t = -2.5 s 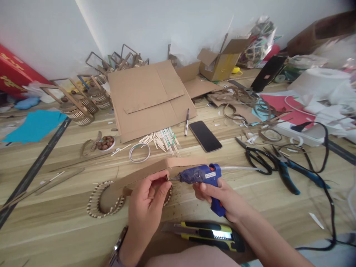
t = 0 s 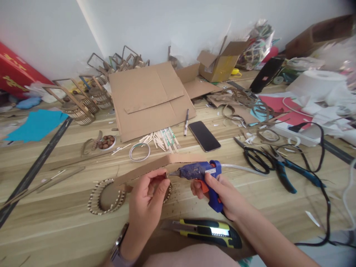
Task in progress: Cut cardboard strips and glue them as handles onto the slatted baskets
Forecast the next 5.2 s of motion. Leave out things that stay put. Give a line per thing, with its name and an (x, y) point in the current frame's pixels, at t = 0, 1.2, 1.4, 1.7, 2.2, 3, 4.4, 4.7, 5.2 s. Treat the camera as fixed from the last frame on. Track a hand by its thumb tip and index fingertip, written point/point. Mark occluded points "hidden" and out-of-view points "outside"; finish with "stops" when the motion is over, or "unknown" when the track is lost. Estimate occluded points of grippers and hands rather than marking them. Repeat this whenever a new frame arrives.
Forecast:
right hand: (206, 173)/(199, 190) (201, 172)/(202, 191) (201, 173)/(203, 192) (201, 173)/(204, 192) (200, 174)/(205, 193) (205, 176)/(208, 196) (200, 173)/(201, 184) (212, 173)/(221, 186) (201, 171)/(193, 158)

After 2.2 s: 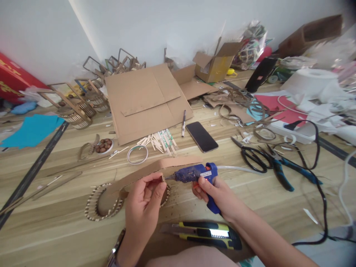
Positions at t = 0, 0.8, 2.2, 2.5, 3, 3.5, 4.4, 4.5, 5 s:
blue hot glue gun: (204, 177) (207, 178) (203, 175) (203, 176) (205, 169) stops
left hand: (163, 181)/(160, 177) (162, 181)/(160, 176) (162, 181)/(160, 176) (164, 181)/(161, 177) (163, 181)/(162, 175) (164, 181)/(163, 177) (166, 182)/(168, 176) stops
right hand: (197, 175)/(203, 195) (202, 178)/(206, 197) (198, 175)/(199, 186) (210, 173)/(219, 187) (198, 173)/(189, 161) (178, 178)/(172, 178) (172, 181)/(168, 178) stops

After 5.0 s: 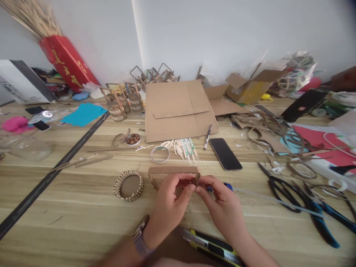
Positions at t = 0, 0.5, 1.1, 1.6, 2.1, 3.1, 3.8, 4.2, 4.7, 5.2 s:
slatted basket with cardboard strip handle: (174, 183) (174, 182) (175, 182) (174, 182) (175, 182) (175, 193) (176, 192) (179, 188) (178, 187) (177, 186)
left hand: (191, 183)/(193, 179) (192, 184)/(194, 181) (192, 184)/(194, 180) (195, 186)/(197, 181) (198, 186)/(199, 184) (152, 180)/(166, 186) (152, 179)/(163, 188) (189, 199)/(193, 191) (195, 184)/(199, 181) (194, 184)/(199, 181)
right hand: (195, 185)/(192, 183) (196, 187)/(192, 182) (194, 186)/(192, 183) (194, 188)/(194, 186) (194, 187)/(194, 187) (195, 183)/(195, 185) (194, 182)/(194, 187) (202, 186)/(194, 177) (199, 186)/(193, 183) (198, 187)/(193, 184)

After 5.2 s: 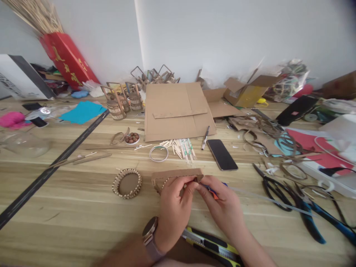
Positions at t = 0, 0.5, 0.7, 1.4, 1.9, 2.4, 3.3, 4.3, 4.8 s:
blue hot glue gun: (214, 191) (214, 191) (214, 191) (214, 191) (214, 191) (214, 191) (232, 190) (228, 191) (228, 190)
slatted basket with cardboard strip handle: (175, 183) (175, 183) (177, 182) (180, 192) (181, 191) (182, 198) (174, 182) (186, 197) (189, 200)
left hand: (192, 181)/(196, 179) (193, 182)/(197, 180) (193, 184)/(197, 178) (188, 172)/(189, 171) (188, 173)/(189, 172) (195, 185)/(195, 183) (177, 162)/(176, 156) (189, 164)/(186, 159) (192, 165)/(189, 161)
right hand: (196, 185)/(190, 182) (196, 185)/(191, 183) (198, 184)/(192, 179) (192, 189)/(187, 181) (191, 183)/(183, 183) (192, 189)/(188, 195) (229, 203)/(228, 198) (215, 201)/(214, 207) (215, 199)/(214, 208)

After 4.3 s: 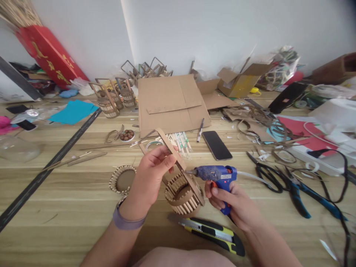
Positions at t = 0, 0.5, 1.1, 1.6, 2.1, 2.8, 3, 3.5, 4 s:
blue hot glue gun: (221, 178) (220, 177) (221, 179) (222, 179) (223, 178) (224, 180) (226, 180) (237, 178) (218, 174)
slatted basket with cardboard strip handle: (180, 187) (182, 190) (182, 188) (182, 188) (182, 188) (182, 186) (181, 185) (174, 178) (174, 176)
left hand: (181, 155)/(179, 151) (184, 156)/(182, 152) (186, 159)/(182, 154) (187, 159)/(184, 154) (187, 159)/(184, 154) (186, 160)/(184, 154) (185, 161)/(183, 155) (177, 160)/(176, 154) (178, 161)/(178, 156)
right hand: (210, 189)/(208, 195) (209, 187)/(209, 195) (218, 183)/(210, 193) (219, 183)/(211, 195) (220, 183)/(213, 196) (221, 184)/(217, 200) (220, 184)/(218, 199) (227, 183)/(221, 187) (223, 193)/(215, 183)

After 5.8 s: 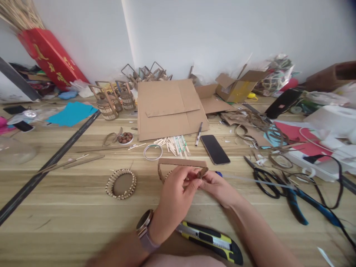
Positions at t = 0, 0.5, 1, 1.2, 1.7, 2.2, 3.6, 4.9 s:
slatted basket with cardboard strip handle: (176, 173) (176, 171) (177, 172) (177, 172) (176, 172) (178, 180) (180, 183) (180, 179)
left hand: (198, 179)/(200, 174) (207, 178)/(194, 179) (199, 176)/(193, 184) (200, 177)/(195, 184) (201, 177)/(195, 184) (177, 191)/(169, 203) (174, 208)/(180, 206) (169, 202)/(180, 192)
right hand: (194, 180)/(190, 182) (191, 183)/(192, 186) (192, 186)/(197, 190) (193, 186)/(197, 190) (194, 187)/(195, 189) (196, 183)/(196, 188) (197, 184)/(193, 182) (200, 181)/(199, 179)

